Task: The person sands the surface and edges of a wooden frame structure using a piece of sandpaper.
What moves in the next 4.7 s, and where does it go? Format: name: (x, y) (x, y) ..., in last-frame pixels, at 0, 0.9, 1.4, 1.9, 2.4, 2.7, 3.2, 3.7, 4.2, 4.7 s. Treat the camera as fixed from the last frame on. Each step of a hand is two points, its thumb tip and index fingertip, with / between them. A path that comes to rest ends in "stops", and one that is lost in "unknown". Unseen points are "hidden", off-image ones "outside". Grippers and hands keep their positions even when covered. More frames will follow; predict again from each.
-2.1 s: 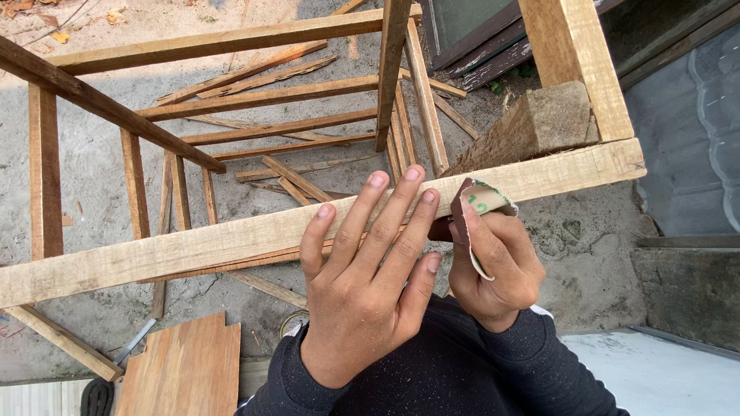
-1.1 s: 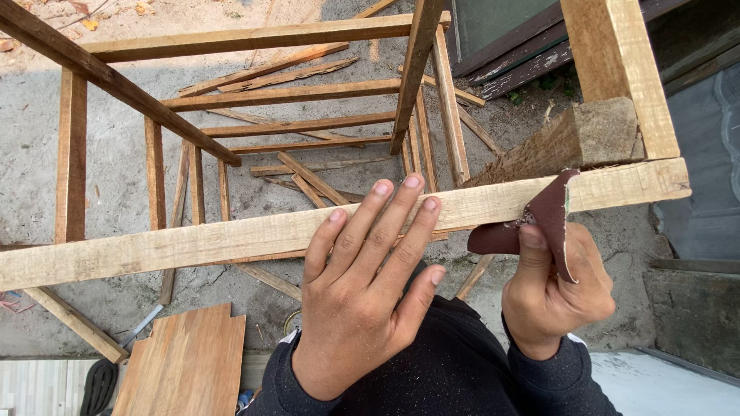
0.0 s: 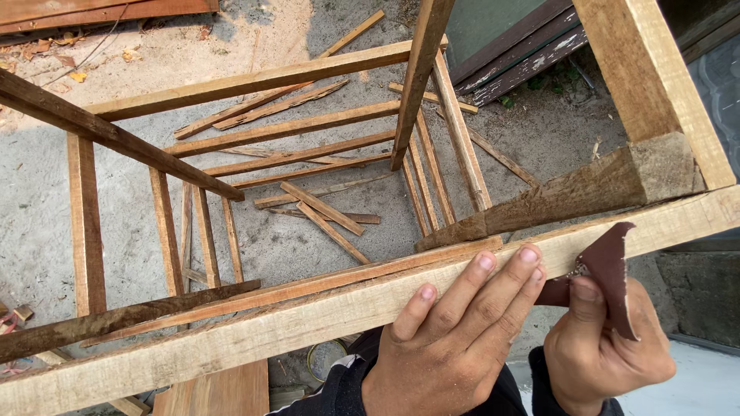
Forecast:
maroon sandpaper piece with beige backing: (601, 268) (607, 260) (531, 270) (558, 269) (582, 266) (519, 285) (580, 260) (645, 246) (599, 249) (570, 263)
left hand: (521, 328)/(532, 268) (544, 390)/(553, 325) (501, 313)/(505, 259) (496, 312)/(496, 259) (496, 308)/(492, 264) (499, 299)/(496, 259) (517, 336)/(519, 284) (520, 319)/(522, 265) (523, 312)/(523, 262) (524, 311)/(526, 264)
right hand: (576, 268)/(582, 263) (588, 265)/(588, 258) (521, 278)/(529, 271) (551, 267)/(560, 263) (575, 265)/(582, 261) (516, 286)/(523, 284) (584, 253)/(587, 248) (609, 246)/(619, 238) (577, 260)/(590, 248) (548, 277)/(559, 266)

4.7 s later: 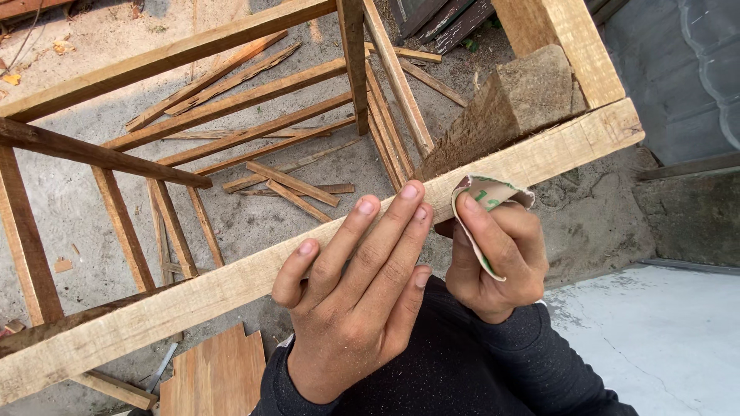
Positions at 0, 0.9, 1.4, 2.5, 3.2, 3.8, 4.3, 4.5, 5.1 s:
maroon sandpaper piece with beige backing: (486, 206) (499, 201) (486, 205) (435, 232) (529, 195) (408, 217) (469, 184) (514, 141) (473, 183)
left hand: (426, 265)/(425, 214) (421, 269)/(420, 221) (409, 284)/(403, 232) (355, 291)/(350, 234) (350, 290)/(353, 233) (377, 279)/(328, 219) (376, 287)/(331, 228) (372, 283)/(332, 229) (373, 294)/(320, 235)
right hand: (466, 224)/(475, 211) (502, 199)/(507, 191) (477, 207)/(484, 193) (421, 234)/(419, 228) (500, 201)/(499, 189) (390, 237)/(394, 221) (481, 194)/(482, 176) (492, 187)/(500, 148) (417, 263)/(423, 164)

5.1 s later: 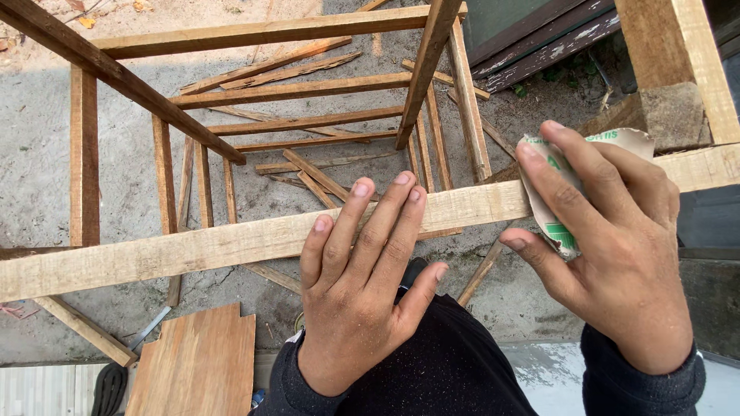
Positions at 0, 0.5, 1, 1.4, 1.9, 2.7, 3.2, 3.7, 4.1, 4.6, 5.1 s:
maroon sandpaper piece with beige backing: (569, 179) (526, 195) (534, 215) (559, 195) (555, 174) (524, 179) (481, 180) (434, 202) (450, 201) (433, 208) (507, 200)
left hand: (443, 267)/(417, 202) (440, 255)/(416, 208) (430, 256)/(412, 212) (423, 270)/(400, 217) (418, 261)/(382, 199) (392, 259)/(358, 200) (382, 253)/(356, 206) (380, 252)/(357, 210) (374, 253)/(356, 214) (375, 252)/(368, 217) (375, 255)/(363, 213)
right hand: (499, 242)/(523, 158) (485, 231)/(476, 167) (481, 246)/(481, 185) (515, 219)/(511, 169) (496, 202)/(496, 147) (492, 218)/(477, 159) (433, 217)/(430, 156) (381, 263)/(375, 200) (417, 242)/(414, 186) (402, 257)/(392, 193) (473, 225)/(469, 167)

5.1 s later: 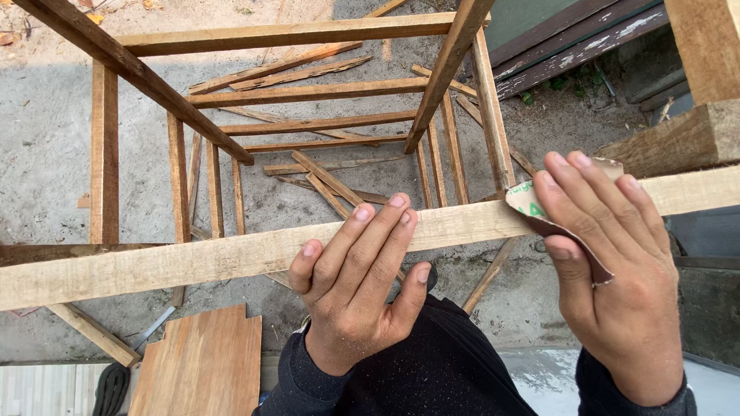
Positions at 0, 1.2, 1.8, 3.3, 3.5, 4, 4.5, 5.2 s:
maroon sandpaper piece with beige backing: (563, 206) (511, 227) (466, 234) (493, 220) (479, 235) (485, 242) (512, 243) (540, 219)
left hand: (427, 260)/(414, 220) (417, 265)/(410, 232) (419, 259)/(412, 229) (424, 260)/(417, 227) (423, 259)/(415, 229) (415, 259)/(412, 231) (424, 261)/(422, 230) (433, 296)/(431, 240)
right hand: (527, 230)/(523, 174) (477, 263)/(470, 218) (445, 261)/(462, 222) (445, 244)/(472, 203) (461, 251)/(471, 226) (469, 254)/(479, 235) (494, 243)/(509, 231) (512, 220)/(522, 203)

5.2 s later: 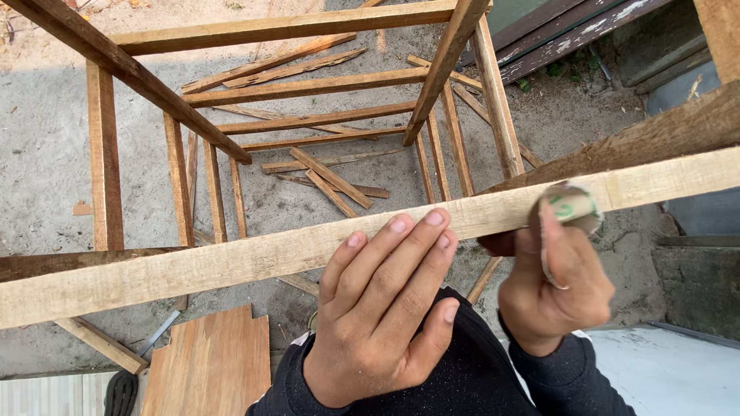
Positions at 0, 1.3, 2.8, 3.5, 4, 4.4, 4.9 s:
maroon sandpaper piece with beige backing: (558, 217) (529, 238) (636, 222) (645, 194) (604, 222) (469, 233) (492, 236)
left hand: (451, 299)/(448, 241) (419, 298)/(410, 239) (407, 273)/(406, 241) (425, 286)/(409, 237) (420, 283)/(390, 235) (410, 288)/(373, 231) (402, 292)/(382, 237)
right hand: (529, 218)/(540, 201) (506, 236)/(518, 219) (603, 225)/(613, 200) (584, 221)/(588, 192) (554, 258)/(563, 193) (445, 280)/(419, 228) (468, 273)/(461, 236)

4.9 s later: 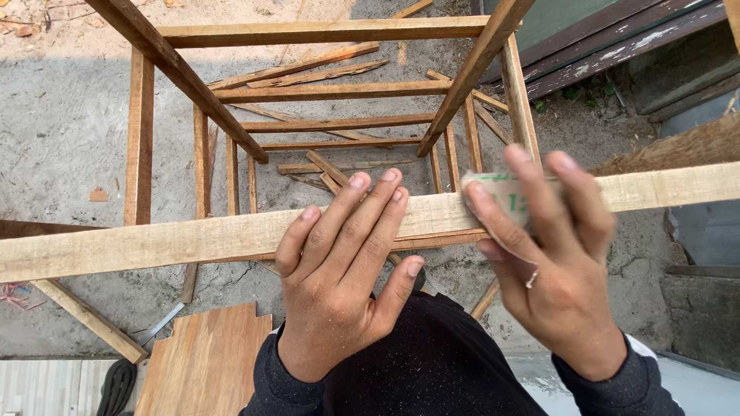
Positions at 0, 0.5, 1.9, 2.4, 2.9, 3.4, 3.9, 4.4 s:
maroon sandpaper piece with beige backing: (509, 208) (469, 215) (577, 193) (503, 170) (473, 175) (503, 180) (554, 179) (518, 189)
left hand: (418, 255)/(403, 199) (433, 251)/(420, 200) (405, 245)/(409, 205) (409, 228)/(387, 180) (418, 228)/(409, 175) (407, 252)/(391, 200) (435, 283)/(422, 211) (448, 276)/(450, 217)
right hand: (482, 246)/(479, 205) (440, 237)/(454, 214) (555, 205)/(562, 188) (465, 223)/(461, 171) (449, 236)/(437, 180) (470, 228)/(462, 165) (508, 208)/(516, 147) (486, 227)/(492, 181)

